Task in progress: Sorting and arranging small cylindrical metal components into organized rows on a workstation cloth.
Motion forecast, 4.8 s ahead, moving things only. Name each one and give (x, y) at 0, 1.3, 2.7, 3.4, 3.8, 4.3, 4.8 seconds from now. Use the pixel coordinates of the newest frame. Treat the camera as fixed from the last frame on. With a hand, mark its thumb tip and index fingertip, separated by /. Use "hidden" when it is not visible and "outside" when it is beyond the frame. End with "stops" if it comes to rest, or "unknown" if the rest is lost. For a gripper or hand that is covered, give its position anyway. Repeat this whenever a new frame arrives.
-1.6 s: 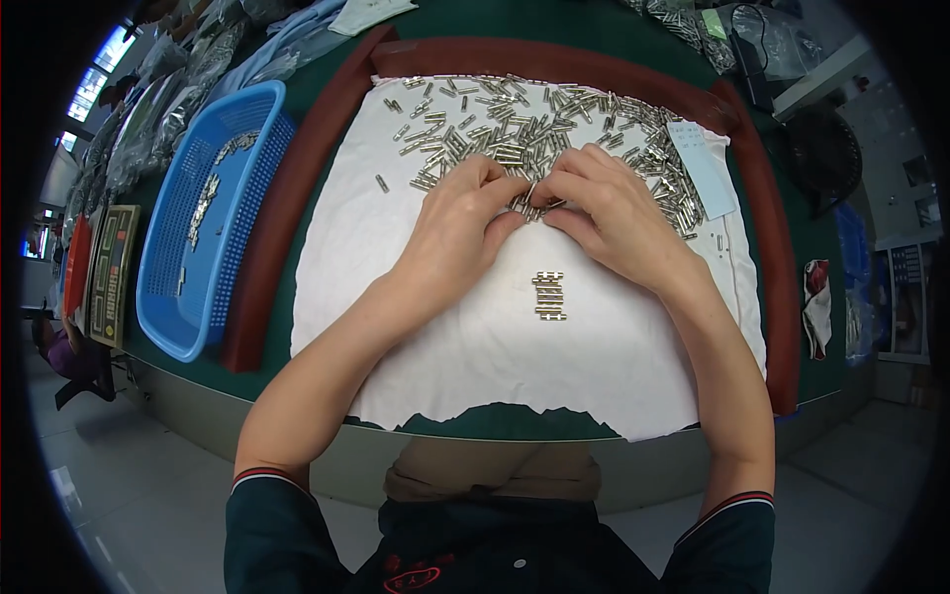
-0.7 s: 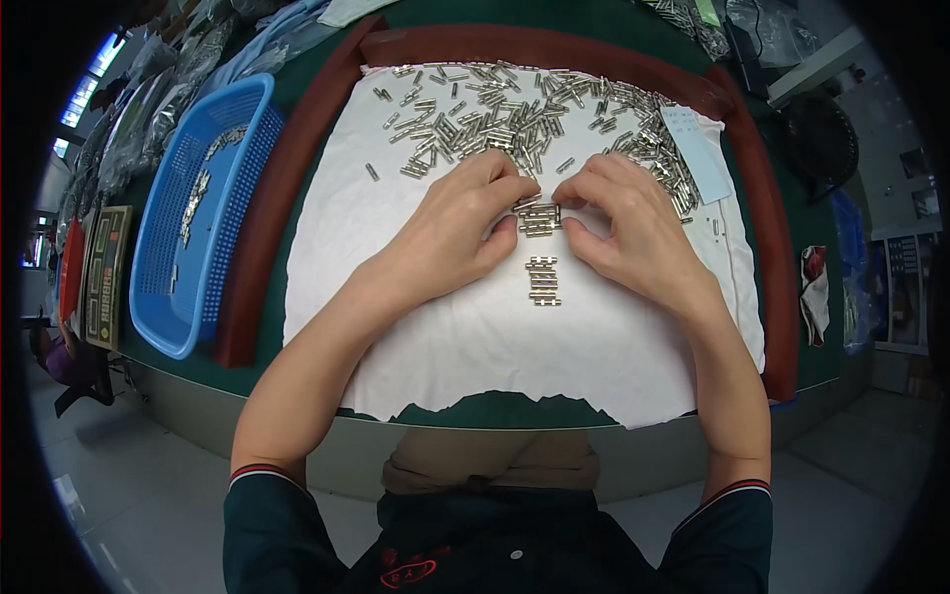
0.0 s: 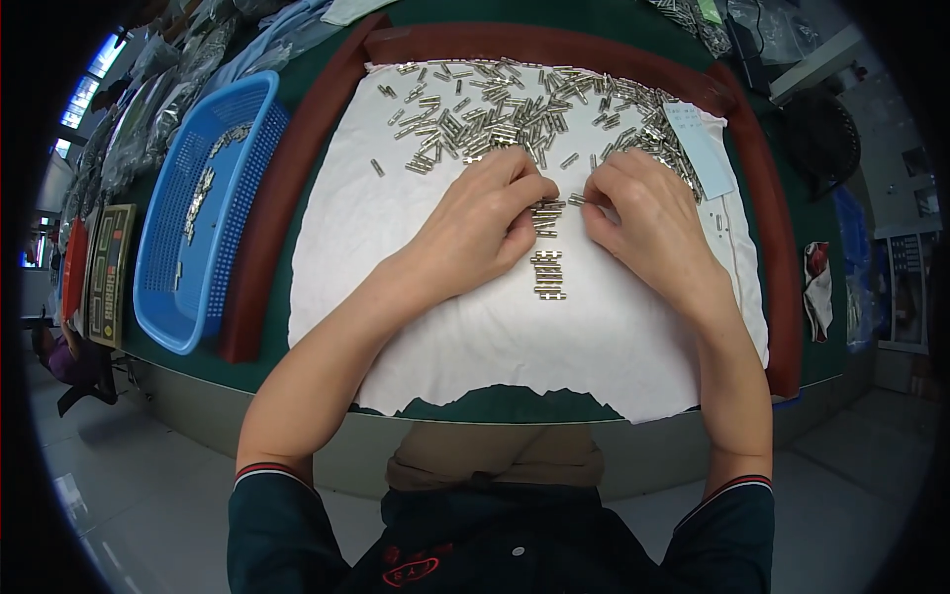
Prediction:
left hand: (513, 216)/(544, 193) (515, 218)/(516, 208) (505, 240)/(514, 233) (476, 323)/(520, 299) (482, 313)/(530, 291) (482, 325)/(536, 304) (479, 305)/(531, 280)
right hand: (591, 206)/(597, 201) (565, 215)/(567, 210) (582, 238)/(588, 239) (586, 317)/(591, 314) (585, 311)/(568, 291) (586, 322)/(559, 299) (590, 305)/(560, 279)

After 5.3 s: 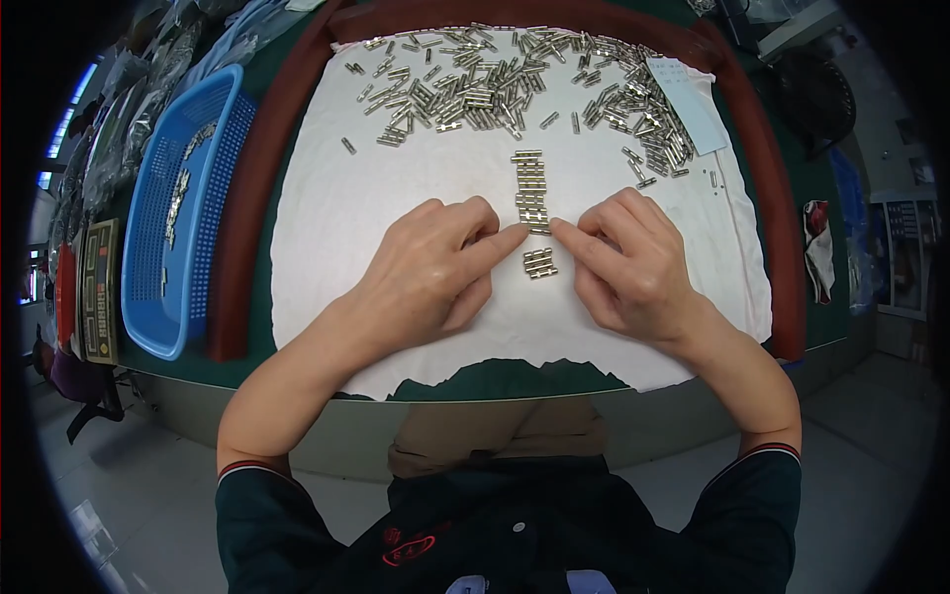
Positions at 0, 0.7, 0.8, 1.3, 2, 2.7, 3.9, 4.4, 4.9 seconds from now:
left hand: (463, 270)/(522, 234) (465, 264)/(523, 226) (464, 256)/(519, 211) (468, 261)/(515, 222) (474, 252)/(511, 209) (475, 242)/(515, 194) (488, 220)/(508, 154) (493, 221)/(505, 159) (483, 224)/(501, 164)
right hand: (582, 263)/(555, 232) (586, 260)/(552, 223) (584, 256)/(553, 215) (583, 260)/(551, 220) (584, 254)/(548, 204) (586, 244)/(548, 186) (529, 226)/(542, 148) (537, 228)/(544, 157) (541, 230)/(555, 170)

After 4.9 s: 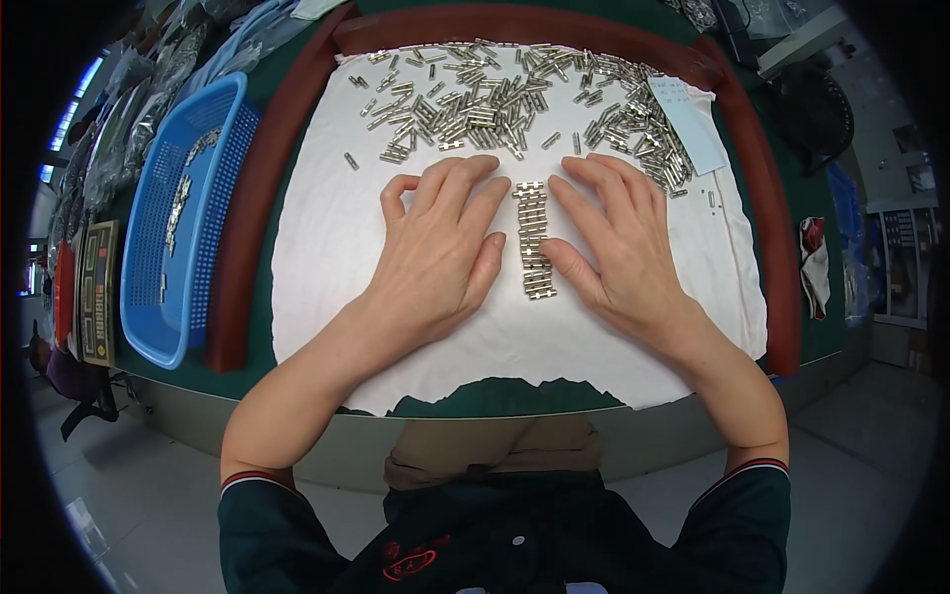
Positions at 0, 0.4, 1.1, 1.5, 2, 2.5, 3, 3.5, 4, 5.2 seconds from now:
bunch of small metal cylinders: (537, 273) (537, 273) (533, 264) (528, 262) (527, 255) (530, 270) (506, 263) (476, 255) (441, 246) hidden
left hand: (482, 244)/(501, 184) (489, 251)/(505, 187) (491, 359)/(527, 294) (490, 307)/(511, 257) (505, 281)/(516, 229) (506, 279)/(507, 244) (495, 261)/(503, 250) (506, 249)/(503, 246) (415, 214)/(445, 237) (466, 233)/(475, 176)
right hand: (539, 251)/(554, 191) (541, 250)/(553, 192) (589, 217)/(566, 182) (586, 217)/(570, 183) (587, 208)/(576, 176) (586, 206)/(577, 179) (583, 204)/(576, 181) (589, 205)/(582, 185) (519, 281)/(522, 279) (587, 133)/(585, 136)

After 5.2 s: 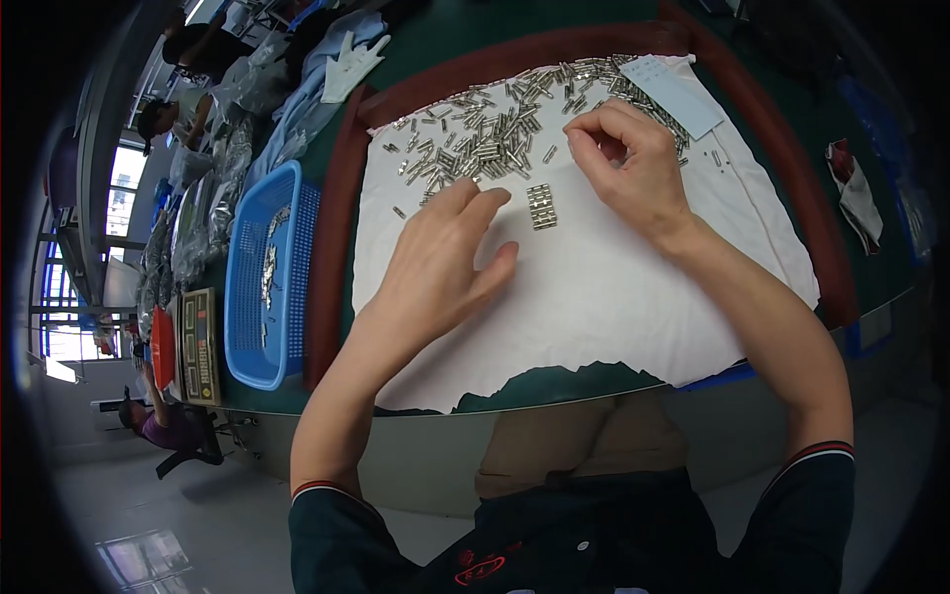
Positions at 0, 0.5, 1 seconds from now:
left hand: (494, 248)/(491, 201) (536, 226)/(519, 204) (542, 213)/(539, 204)

